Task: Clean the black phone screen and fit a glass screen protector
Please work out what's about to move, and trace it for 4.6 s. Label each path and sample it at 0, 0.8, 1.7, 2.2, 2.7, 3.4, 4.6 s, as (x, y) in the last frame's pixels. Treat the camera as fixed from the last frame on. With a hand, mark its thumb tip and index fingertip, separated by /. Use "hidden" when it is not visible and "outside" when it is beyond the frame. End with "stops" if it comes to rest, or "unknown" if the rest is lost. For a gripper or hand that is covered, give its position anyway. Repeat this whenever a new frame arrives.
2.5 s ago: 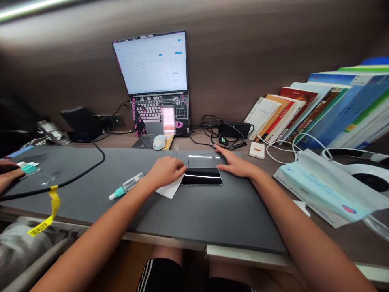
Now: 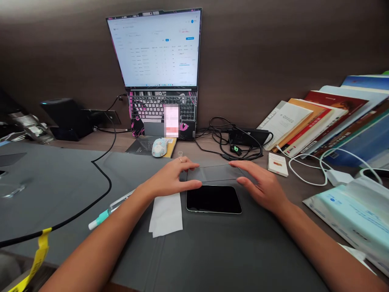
clear glass screen protector: (215, 174) (215, 178) (213, 195) (212, 197) stops
left hand: (201, 183)/(202, 168) (192, 157)/(199, 178) (190, 211)/(192, 188) stops
right hand: (237, 177)/(229, 164) (225, 189)/(228, 164) (228, 211)/(230, 191) (228, 213)/(230, 191) (228, 213)/(230, 191) (231, 220)/(228, 192) (230, 208)/(225, 191)

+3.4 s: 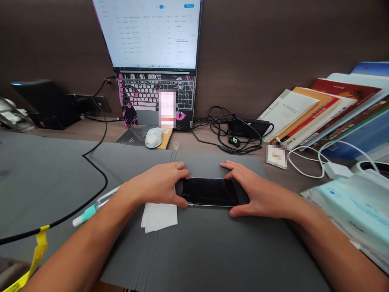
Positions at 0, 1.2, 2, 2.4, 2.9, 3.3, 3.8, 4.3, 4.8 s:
clear glass screen protector: (210, 191) (209, 192) (207, 192) (207, 192) (195, 192) (191, 195) (202, 191) (211, 193) (212, 193)
right hand: (230, 214)/(226, 185) (229, 202)/(224, 184) (230, 200)/(223, 181) (230, 200)/(223, 181) (196, 186)/(198, 194) (189, 188)/(190, 198) (213, 189)/(220, 203) (242, 191)/(237, 200) (231, 178)/(226, 180)

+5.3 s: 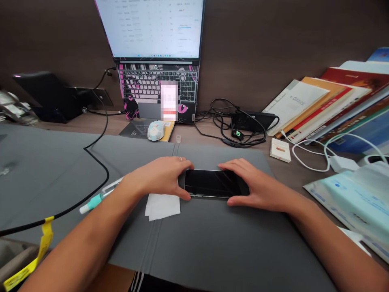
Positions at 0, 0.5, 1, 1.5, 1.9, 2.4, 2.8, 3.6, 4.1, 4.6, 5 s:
clear glass screen protector: (213, 183) (222, 177) stops
folded white cleaning wipe: (163, 204) (164, 198) (195, 191) (190, 192) (196, 186) (195, 186) (193, 188) (193, 186) (193, 186) (196, 186) (197, 187)
left hand: (190, 197)/(193, 174) (173, 185)/(166, 173) (188, 174)/(177, 174) (185, 165)/(191, 166) (190, 165)/(196, 167) (192, 164)/(199, 166) (193, 164)/(201, 166) (194, 164)/(205, 163) (194, 165)/(204, 166) (195, 165)/(204, 166) (195, 166)/(202, 169)
right hand: (228, 202)/(218, 168) (226, 198)/(216, 168) (225, 193)/(217, 164) (194, 198)/(185, 199) (192, 234)/(185, 181) (193, 237)/(185, 181) (195, 237)/(186, 181) (195, 234)/(184, 180) (195, 235)/(183, 182) (196, 221)/(184, 179) (194, 215)/(184, 180)

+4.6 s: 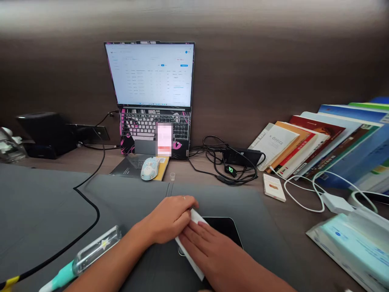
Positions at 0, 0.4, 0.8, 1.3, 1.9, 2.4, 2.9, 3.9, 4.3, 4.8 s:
folded white cleaning wipe: (188, 240) (190, 241) (188, 252) (196, 232) (213, 230) (228, 230) (230, 224) (224, 221) (222, 221) (225, 220)
left hand: (187, 212)/(197, 211) (187, 213)/(195, 216) (187, 213)/(194, 218) (188, 211)/(195, 215) (188, 212)/(189, 219) stops
right hand: outside/(175, 232) (187, 288)/(175, 233) outside/(180, 243) (193, 257)/(200, 251) (224, 243)/(217, 248) (229, 233)/(231, 245) (233, 229)/(239, 245) (234, 235)/(234, 250) (232, 237)/(230, 250) (231, 233)/(237, 249)

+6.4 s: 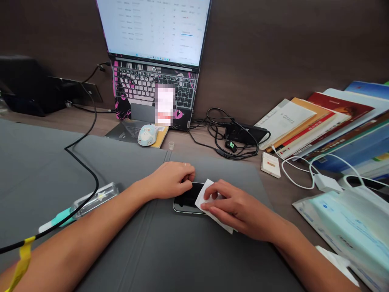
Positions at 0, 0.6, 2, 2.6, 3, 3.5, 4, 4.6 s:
folded white cleaning wipe: (210, 203) (203, 194) (202, 191) (188, 196) (206, 194) (201, 200) (232, 204) (232, 202)
left hand: (186, 182)/(187, 183) (187, 179)/(188, 182) (187, 172)/(190, 179) (187, 172)/(191, 179) (186, 173)/(189, 181) (187, 172)/(190, 180) (186, 174)/(188, 181) (188, 182)/(185, 184)
right hand: (212, 208)/(206, 215) (208, 211)/(198, 210) (205, 209)/(195, 205) (195, 232)/(181, 208) (210, 210)/(200, 209) (206, 220)/(192, 212) (223, 204)/(235, 215) (222, 198)/(226, 208)

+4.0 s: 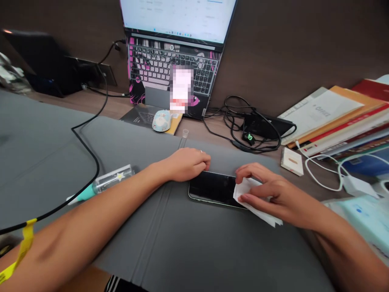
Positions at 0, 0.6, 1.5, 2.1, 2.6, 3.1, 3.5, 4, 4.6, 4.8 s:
folded white cleaning wipe: (253, 199) (253, 196) (245, 192) (242, 192) (239, 192) (226, 186) (225, 186) (230, 193) (230, 193) (230, 189)
left hand: (202, 164)/(204, 171) (204, 172)/(201, 173) (205, 168)/(201, 173) (206, 164)/(201, 172) (207, 164)/(200, 171) (213, 168)/(200, 172) (212, 174)/(200, 172) (216, 180)/(201, 173) (213, 183)/(202, 173) (211, 181)/(202, 173)
right hand: (243, 197)/(254, 209) (243, 191)/(244, 202) (238, 187)/(235, 195) (236, 189)/(236, 196) (234, 191)/(224, 189) (226, 209)/(213, 186) (230, 207)/(221, 186) (232, 222)/(222, 192) stops

